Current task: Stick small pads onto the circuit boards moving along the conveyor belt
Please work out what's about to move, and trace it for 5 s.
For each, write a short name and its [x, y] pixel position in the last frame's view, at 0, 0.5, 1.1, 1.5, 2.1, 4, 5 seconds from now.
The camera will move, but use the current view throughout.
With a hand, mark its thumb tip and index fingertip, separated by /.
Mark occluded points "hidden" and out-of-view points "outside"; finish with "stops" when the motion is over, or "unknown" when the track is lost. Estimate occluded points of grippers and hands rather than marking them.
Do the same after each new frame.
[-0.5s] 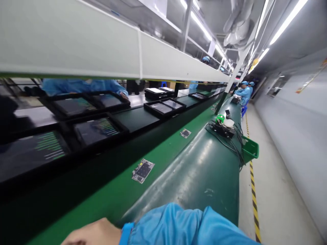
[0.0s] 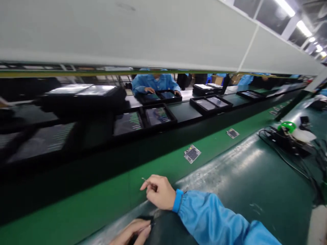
metal tweezers: [148, 183] [150, 184] [151, 185] [149, 187] [150, 187] [148, 185] [154, 188]
right hand: [150, 192]/[141, 193] [146, 194]/[142, 194] [146, 194]/[142, 193] [144, 195]/[142, 196] [144, 195]/[142, 196] stops

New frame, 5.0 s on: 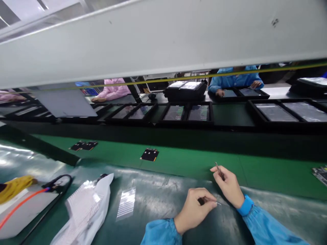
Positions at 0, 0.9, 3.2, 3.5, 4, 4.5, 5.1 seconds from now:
metal tweezers: [220, 171] [212, 167] [199, 162] [189, 156] [205, 151] [218, 154] [253, 178]
small clear strip of pads: [218, 203] [209, 197] [216, 197] [219, 202] [218, 198] [215, 196] [219, 195]
circuit board with black back: [150, 155] [150, 155] [150, 155] [150, 155] [194, 155] [219, 162] [251, 165]
left hand: [215, 204]/[217, 205] [214, 198]/[216, 202] [216, 200]/[214, 200] [217, 200]/[218, 204] [216, 198]/[217, 200] [214, 196]/[215, 196] [215, 197]/[216, 197]
right hand: [214, 173]/[211, 172] [213, 171]/[210, 170] [201, 165]/[198, 164] [185, 163]/[185, 149] [203, 159]/[200, 146] [211, 157]/[212, 150] [251, 172]/[241, 175]

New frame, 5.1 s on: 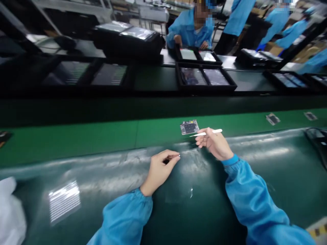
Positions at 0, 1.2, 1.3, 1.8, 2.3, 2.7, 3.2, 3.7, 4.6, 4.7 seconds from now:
metal tweezers: [206, 133] [193, 146] [193, 147] [194, 145] [211, 117] [211, 116] [212, 119] [206, 127] [193, 137] [193, 137]
right hand: [205, 129]/[197, 133] [184, 151]/[185, 151] [183, 152]/[185, 152] [183, 150]/[185, 150] [203, 118]/[209, 117] [203, 117]/[209, 117] [205, 121]/[209, 120] [211, 127]/[206, 121] [185, 136]/[183, 136] [186, 135]/[182, 137]

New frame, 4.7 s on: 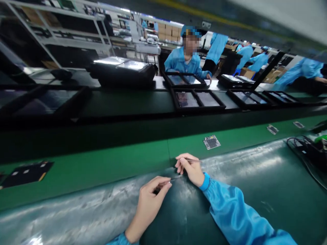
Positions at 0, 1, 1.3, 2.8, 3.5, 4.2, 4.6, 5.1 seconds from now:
metal tweezers: [187, 160] [185, 167] [184, 166] [181, 164] [184, 168] [184, 168] [194, 162] [190, 165]
right hand: [180, 159]/[176, 160] [173, 169]/[175, 170] [173, 169]/[175, 171] [173, 170]/[175, 172] [174, 170]/[175, 173] [172, 173]/[172, 170] [183, 160]/[180, 162] [180, 171]/[178, 169]

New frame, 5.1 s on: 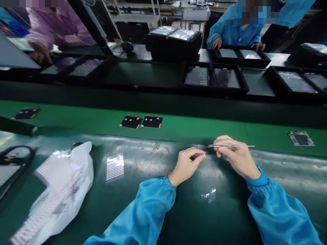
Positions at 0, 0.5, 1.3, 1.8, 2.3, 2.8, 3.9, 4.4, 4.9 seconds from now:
metal tweezers: [231, 146] [235, 133] [198, 109] [148, 124] [154, 112] [232, 139] [222, 147] [221, 149] [239, 129]
small clear strip of pads: [206, 154] [209, 158] [211, 160] [210, 160] [209, 159] [207, 154] stops
circuit board with black back: [152, 122] [152, 122] [194, 118] [209, 121] [225, 124] [243, 128] stops
circuit board with black back: [131, 122] [131, 122] [131, 122] [134, 124] [154, 122] [208, 123] stops
left hand: [204, 156]/[206, 156] [206, 159]/[208, 159] [208, 160]/[209, 160] [205, 161]/[205, 163] [206, 159]/[208, 158] [204, 156]/[206, 156] stops
right hand: [218, 148]/[215, 146] [225, 131]/[221, 137] [196, 120]/[193, 109] [148, 131]/[150, 121] [155, 121]/[155, 110] [226, 139]/[220, 143] [212, 150]/[214, 151] [212, 150]/[213, 152] [229, 127]/[230, 129]

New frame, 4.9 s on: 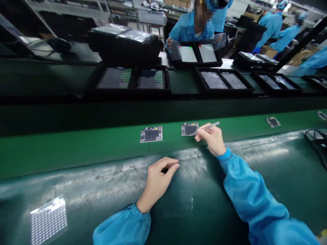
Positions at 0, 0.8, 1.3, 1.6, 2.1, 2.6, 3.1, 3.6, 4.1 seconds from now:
metal tweezers: [205, 129] [199, 117] [203, 121] [201, 122] [214, 116] [195, 150] [191, 154] [191, 152] [194, 144]
right hand: [196, 129]/[198, 131] [191, 118]/[195, 119] [196, 123]/[198, 123] [203, 123]/[197, 121] [210, 117]/[203, 119] [182, 160]/[184, 156] [177, 164]/[182, 160] [176, 164]/[182, 160] [181, 151]/[186, 150]

